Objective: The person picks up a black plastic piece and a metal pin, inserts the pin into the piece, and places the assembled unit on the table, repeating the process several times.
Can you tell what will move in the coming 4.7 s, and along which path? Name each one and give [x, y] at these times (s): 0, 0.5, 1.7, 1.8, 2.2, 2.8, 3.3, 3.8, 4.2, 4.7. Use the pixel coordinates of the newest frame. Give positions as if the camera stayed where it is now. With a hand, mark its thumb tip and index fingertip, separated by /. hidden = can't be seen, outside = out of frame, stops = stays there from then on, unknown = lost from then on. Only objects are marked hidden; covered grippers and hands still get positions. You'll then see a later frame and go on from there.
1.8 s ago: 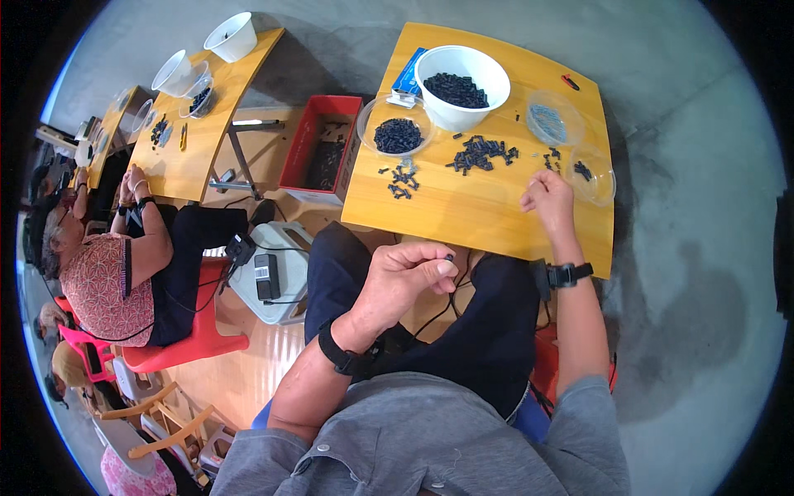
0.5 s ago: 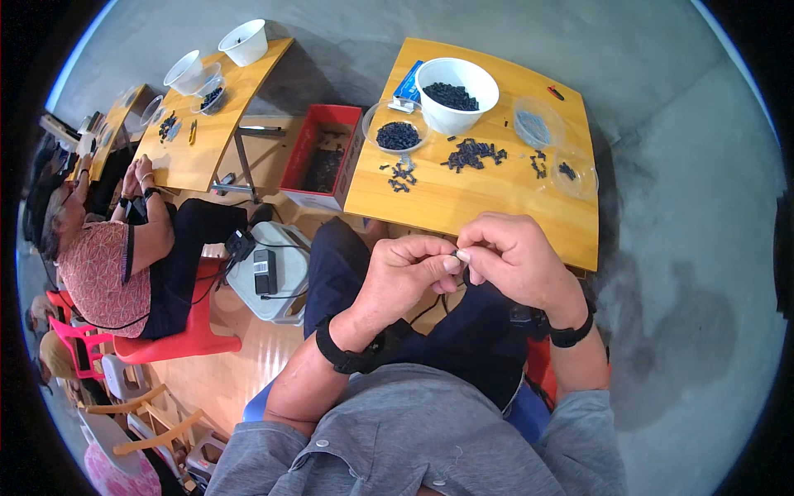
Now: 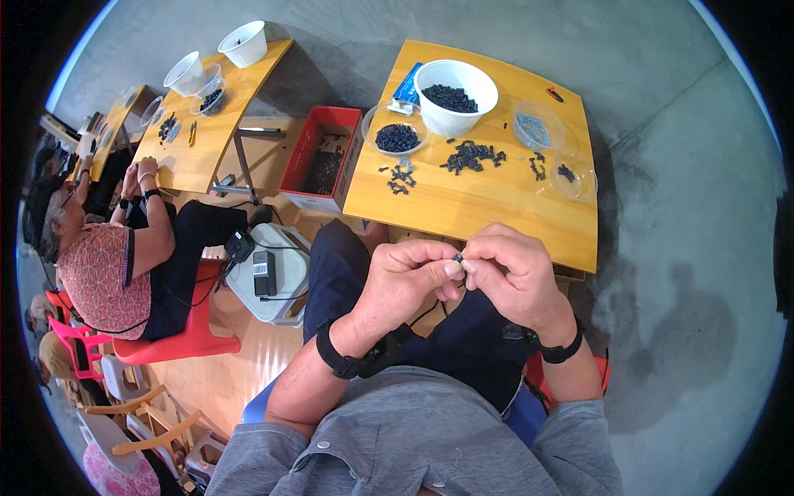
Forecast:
small black plastic piece: [458, 258] [457, 258] [455, 261] [452, 258] [449, 251] [444, 241] [450, 246] [452, 249] [454, 252] [455, 260]
small black plastic part with pin: hidden hidden hidden [460, 172] [455, 171] [480, 189] [463, 235] [460, 244] [458, 252] [460, 251]
right hand: [472, 262]/[471, 260] [471, 264]/[468, 258] [477, 185]/[477, 184] [466, 180]/[468, 180] [457, 177]/[463, 179] [484, 190]/[482, 189] [477, 235]/[472, 231] [469, 247]/[469, 240] [470, 249]/[469, 243] [464, 262]/[464, 255]

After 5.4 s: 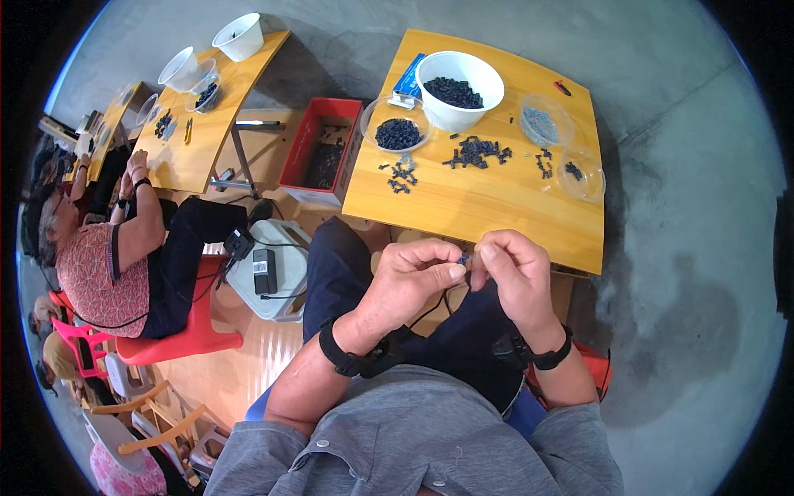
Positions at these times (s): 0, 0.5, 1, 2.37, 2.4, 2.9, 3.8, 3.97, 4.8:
small black plastic part with pin: [465, 258] [472, 273] hidden hidden hidden hidden hidden hidden hidden
small black plastic piece: hidden hidden hidden hidden hidden hidden [460, 182] [450, 205] [434, 239]
left hand: [461, 271]/[466, 271] [465, 282]/[475, 271] [470, 292]/[484, 283] [426, 255]/[427, 249] [424, 255]/[426, 249] [419, 253]/[421, 249] [427, 232]/[430, 223] [432, 227]/[435, 216] [428, 240]/[433, 241]
right hand: [486, 249]/[478, 258] [482, 245]/[463, 296] [463, 260]/[439, 290] [485, 166]/[484, 165] [482, 165]/[480, 164] [460, 151]/[466, 155] [466, 186]/[461, 183] [455, 209]/[450, 205] [493, 199]/[492, 199]

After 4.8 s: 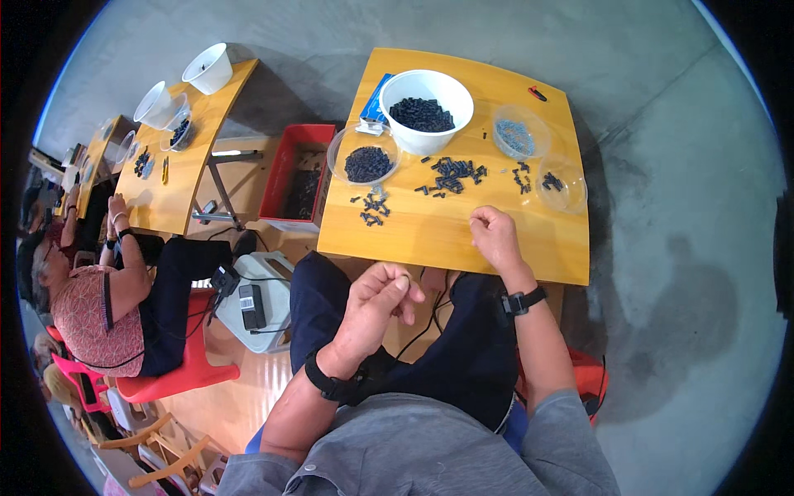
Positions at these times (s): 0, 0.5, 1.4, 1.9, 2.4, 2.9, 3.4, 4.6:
small black plastic piece: [406, 277] [418, 286] [420, 286] [422, 289] [423, 292] [425, 292] [421, 283] [425, 310]
small metal pin: hidden hidden hidden hidden hidden hidden [490, 204] [428, 309]
left hand: [400, 278]/[405, 278] [415, 287]/[422, 287] [415, 288]/[422, 290] [417, 292]/[424, 291] [421, 294]/[425, 293] [422, 295]/[427, 294] [417, 286]/[425, 284] [421, 314]/[433, 310]
right hand: [470, 221]/[469, 220] [459, 194]/[456, 184] [460, 194]/[457, 189] [505, 186]/[506, 177] [505, 183]/[505, 177] [498, 185]/[500, 180] [494, 203]/[492, 204] [438, 310]/[434, 310]

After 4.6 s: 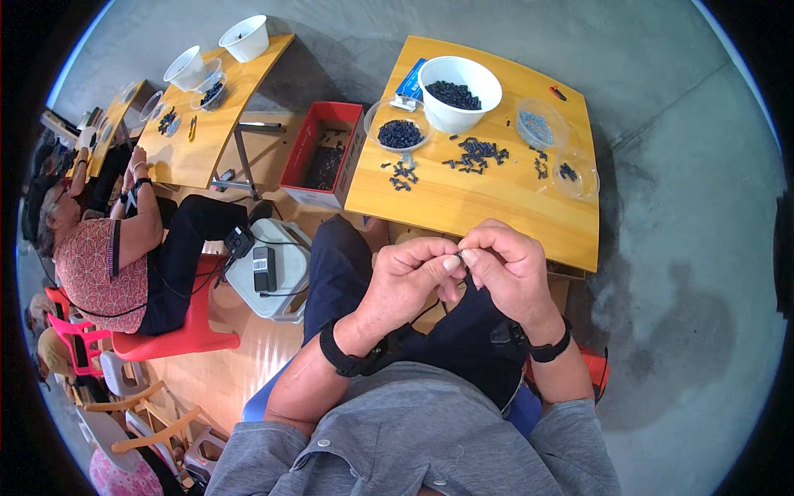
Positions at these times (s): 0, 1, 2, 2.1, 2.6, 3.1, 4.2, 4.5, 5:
small black plastic part with pin: hidden hidden hidden hidden [478, 172] [468, 171] [478, 244] [467, 255] [467, 259]
right hand: [469, 254]/[466, 254] [466, 263]/[467, 258] [466, 264]/[465, 260] [464, 266]/[463, 264] [480, 199]/[478, 196] [471, 176]/[472, 170] [487, 240]/[481, 240] [477, 245]/[469, 250] [476, 248]/[472, 257]

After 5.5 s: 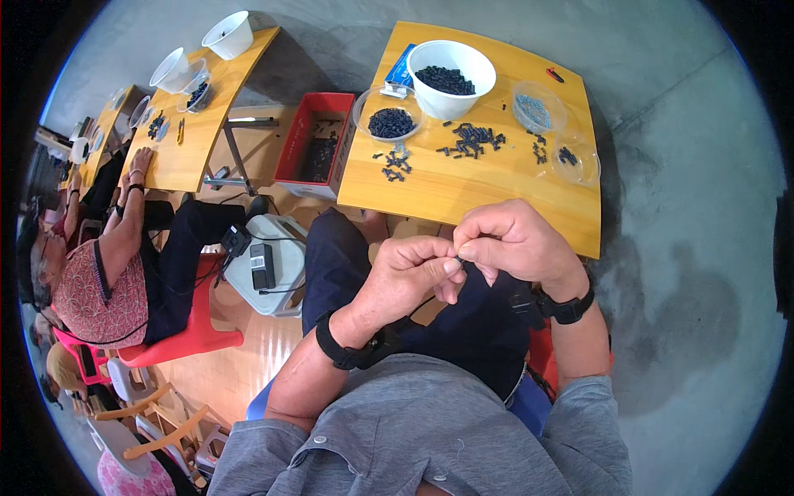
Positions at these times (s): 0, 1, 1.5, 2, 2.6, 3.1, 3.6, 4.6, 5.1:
small black plastic piece: [459, 259] [465, 260] [468, 261] [474, 264] hidden hidden [466, 255] hidden hidden
small black plastic part with pin: [462, 259] [469, 258] [472, 257] [480, 260] hidden hidden [470, 250] hidden hidden
left hand: [456, 261]/[463, 264] [466, 279]/[474, 276] [464, 269]/[472, 266] [472, 274]/[479, 265] [477, 303]/[493, 292] [462, 293]/[473, 287] [465, 261]/[477, 255] [446, 252]/[449, 243] [426, 248]/[427, 242]
right hand: [466, 249]/[464, 257] [471, 274]/[474, 271] [493, 236]/[485, 244] [497, 224]/[466, 282] [469, 274]/[479, 308] [450, 278]/[465, 300] [488, 228]/[447, 260] [556, 160]/[560, 170] [449, 155]/[457, 157]

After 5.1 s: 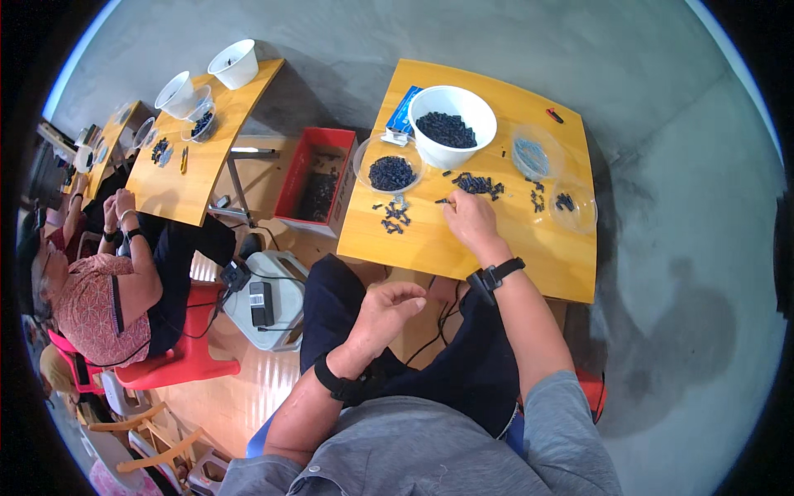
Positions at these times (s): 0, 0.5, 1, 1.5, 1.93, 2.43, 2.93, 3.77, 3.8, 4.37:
small black plastic piece: [444, 201] [448, 200] [441, 248] [424, 271] [424, 279] [425, 285] [432, 284] [436, 295] [433, 295] [409, 290]
small metal pin: hidden hidden hidden hidden hidden hidden hidden [449, 293] [448, 292] [430, 302]
left hand: [422, 302]/[424, 295] [416, 292]/[418, 285] [426, 271]/[427, 258] [414, 272]/[420, 265] [419, 283]/[426, 281] [422, 289]/[427, 289] [427, 289]/[432, 285] [430, 303]/[438, 289] [429, 303]/[437, 289] [404, 297]/[411, 287]
right hand: [448, 205]/[455, 207] [447, 207]/[453, 207] [450, 249]/[447, 248] [436, 269]/[431, 273] [518, 221]/[517, 217] [512, 199]/[511, 194] [516, 209]/[514, 212] [461, 294]/[456, 295] [460, 295]/[456, 297] [441, 305]/[434, 302]

